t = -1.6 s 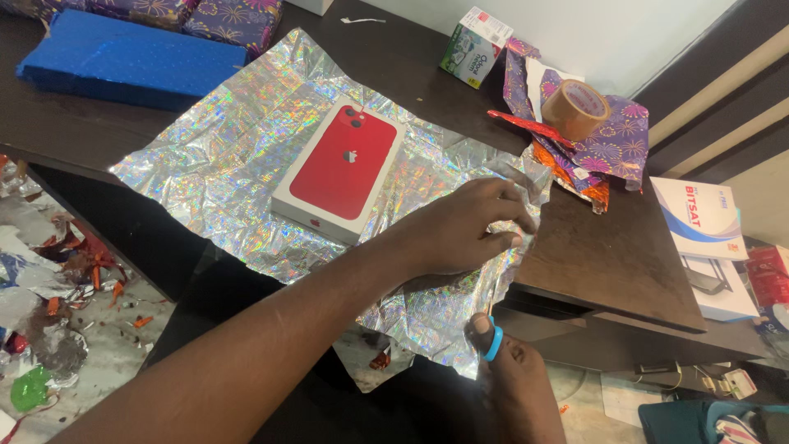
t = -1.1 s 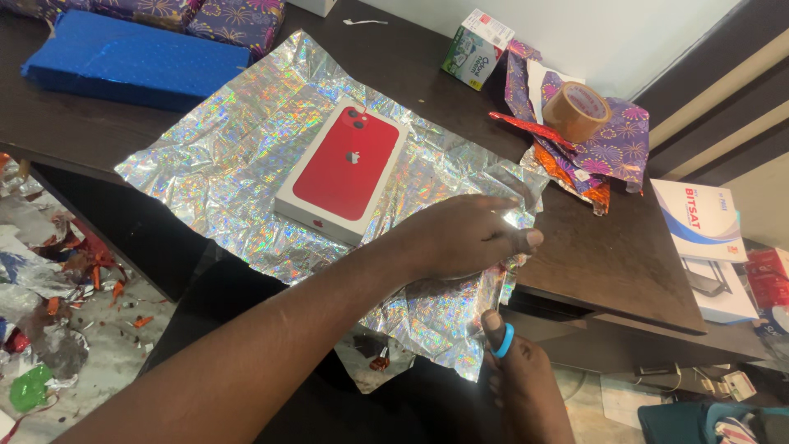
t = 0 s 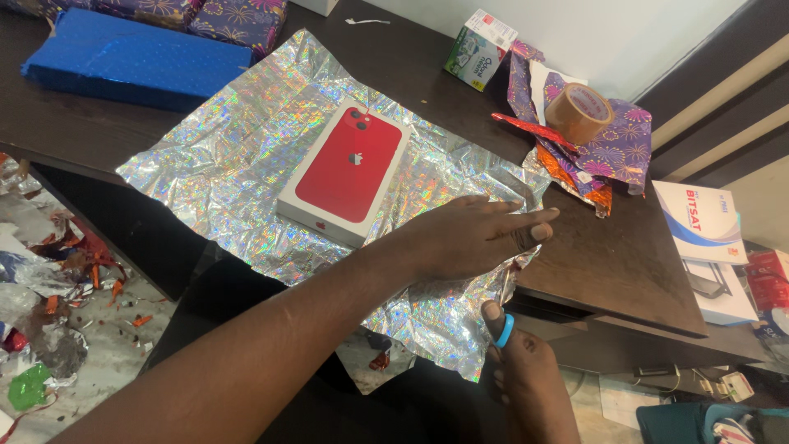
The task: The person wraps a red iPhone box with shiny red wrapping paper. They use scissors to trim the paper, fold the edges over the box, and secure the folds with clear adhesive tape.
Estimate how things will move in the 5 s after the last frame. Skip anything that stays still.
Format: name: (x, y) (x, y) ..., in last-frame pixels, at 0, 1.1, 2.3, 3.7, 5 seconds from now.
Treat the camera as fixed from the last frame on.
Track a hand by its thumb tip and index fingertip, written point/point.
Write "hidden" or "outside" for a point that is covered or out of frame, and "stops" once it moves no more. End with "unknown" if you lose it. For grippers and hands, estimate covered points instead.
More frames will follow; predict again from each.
blue-handled scissors: (503, 321) (495, 323) (508, 308) (505, 310) (513, 298)
left hand: (541, 241)/(553, 214) (540, 242)/(548, 221) (538, 242)/(551, 223) (537, 242)/(545, 231) (538, 242)/(553, 222)
right hand: (496, 311)/(503, 353) (485, 311)/(494, 360) (503, 298)/(495, 338) (499, 300)/(514, 348) (508, 283)/(505, 327)

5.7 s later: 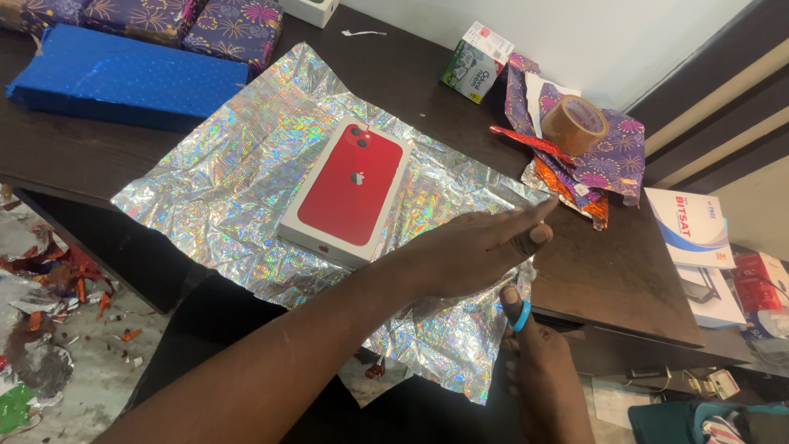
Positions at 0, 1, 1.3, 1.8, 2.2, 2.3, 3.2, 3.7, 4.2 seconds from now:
blue-handled scissors: (521, 308) (518, 308) (516, 308) (517, 309) (522, 306) (523, 305) (522, 295) (517, 298) (525, 293)
left hand: (543, 236)/(552, 199) (533, 217)/(495, 155) (534, 217)/(498, 159) (536, 218)/(504, 167) (537, 221)/(514, 168) (539, 222)/(515, 171) (536, 224)/(516, 190) stops
right hand: (516, 295)/(513, 346) (511, 300)/(519, 347) (508, 303)/(522, 347) (508, 303)/(524, 346) (516, 296)/(521, 341) (518, 294)/(522, 340) (512, 282)/(521, 319) (513, 291)/(523, 332) (518, 285)/(532, 323)

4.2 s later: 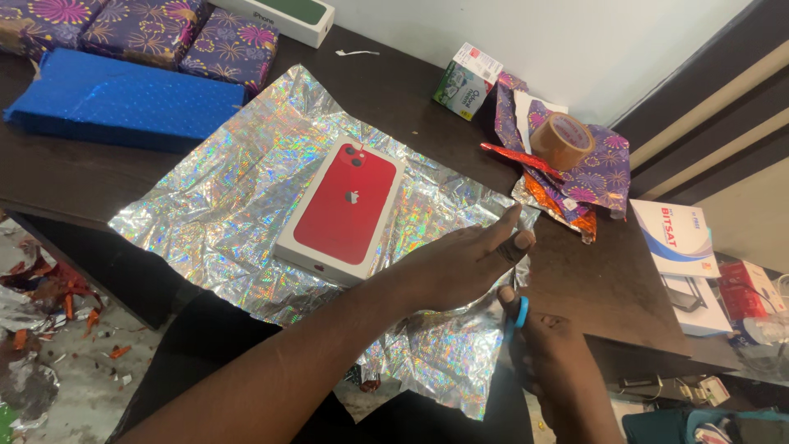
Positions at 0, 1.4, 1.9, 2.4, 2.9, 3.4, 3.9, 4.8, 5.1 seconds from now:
blue-handled scissors: (519, 306) (522, 297) (519, 300) (519, 299) (522, 293) stops
right hand: (512, 298)/(526, 335) (521, 286)/(526, 329) (515, 290)/(535, 336) (515, 285)/(532, 337) (527, 285)/(526, 328) (526, 282)/(531, 327) (525, 286)/(531, 329) (526, 280)/(535, 324) (529, 302)/(525, 325)

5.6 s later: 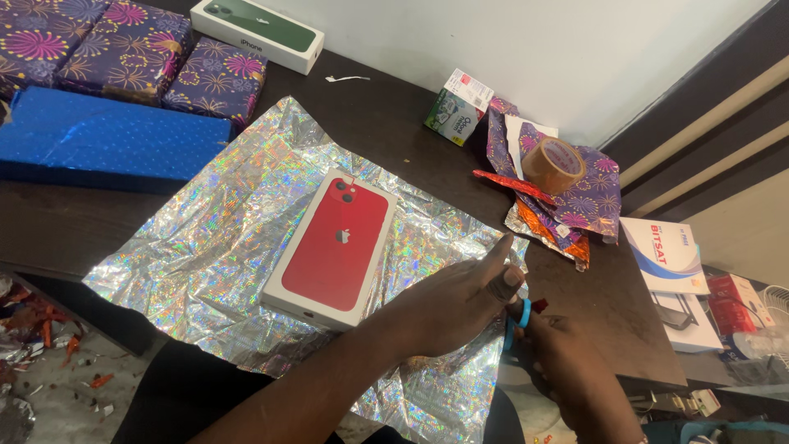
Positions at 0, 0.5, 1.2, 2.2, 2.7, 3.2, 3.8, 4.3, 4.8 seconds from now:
blue-handled scissors: (520, 313) (521, 307) (518, 310) (515, 310) (514, 306) (516, 302) (516, 297) (517, 299) (516, 304)
right hand: (522, 306)/(520, 346) (526, 309)/(519, 337) (524, 307)/(526, 342) (515, 309)/(521, 350) (518, 303)/(528, 348) (521, 320)/(520, 328) (525, 291)/(530, 336) (522, 309)/(528, 337) (519, 297)/(531, 335)

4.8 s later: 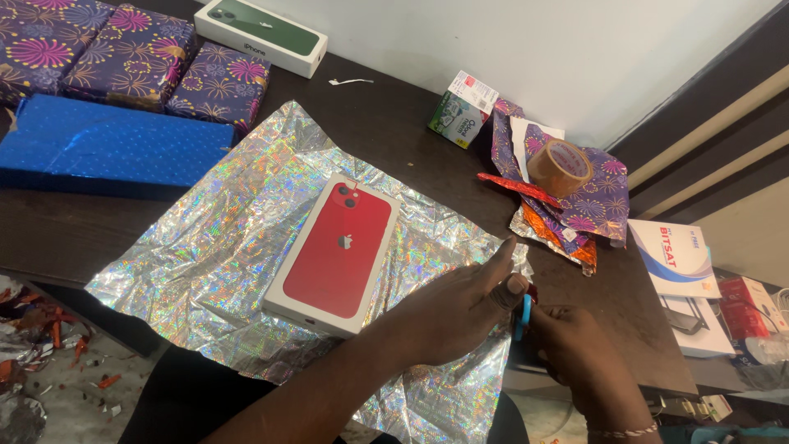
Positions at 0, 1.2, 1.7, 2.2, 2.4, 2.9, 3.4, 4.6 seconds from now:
blue-handled scissors: (523, 311) (523, 293) (523, 292) (524, 292) (524, 288) (522, 287) (605, 282) (566, 276)
left hand: (523, 284)/(504, 239) (521, 281)/(503, 238) (521, 283)/(503, 242) (517, 280)/(503, 243) (518, 280)/(501, 242) (523, 287)/(503, 243) (518, 285)/(504, 243) (597, 351)/(583, 280)
right hand: (525, 305)/(539, 343) (529, 287)/(532, 331) (527, 288)/(534, 333) (532, 292)/(537, 334) (532, 285)/(536, 334) (524, 285)/(533, 327) (657, 264)/(565, 282) (576, 319)/(557, 293)

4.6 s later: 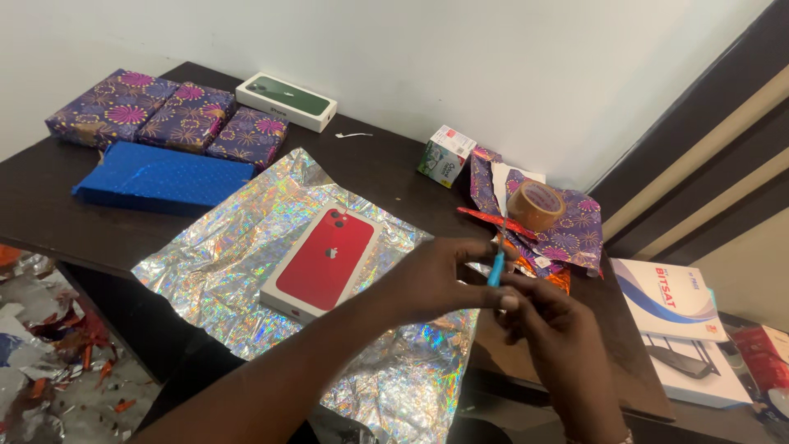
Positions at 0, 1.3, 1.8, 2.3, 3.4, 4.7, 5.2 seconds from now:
blue-handled scissors: (498, 261) hidden (553, 323) stops
shiny red and silver wrapping paper: (320, 290) (327, 254) (299, 260) (284, 287) (338, 226) (362, 196) (356, 202)
left hand: (507, 305)/(509, 263) (330, 282)/(310, 278) (191, 311)/(186, 314) (133, 263)/(78, 256) (310, 305)/(289, 296) (246, 127)/(304, 164) (296, 167)/(278, 189)
right hand: (509, 295)/(497, 279) (527, 273)/(525, 279) (391, 236)/(403, 214) (301, 262)/(295, 245) (335, 259)/(349, 206) (374, 258)/(367, 162) (373, 264)/(376, 162)

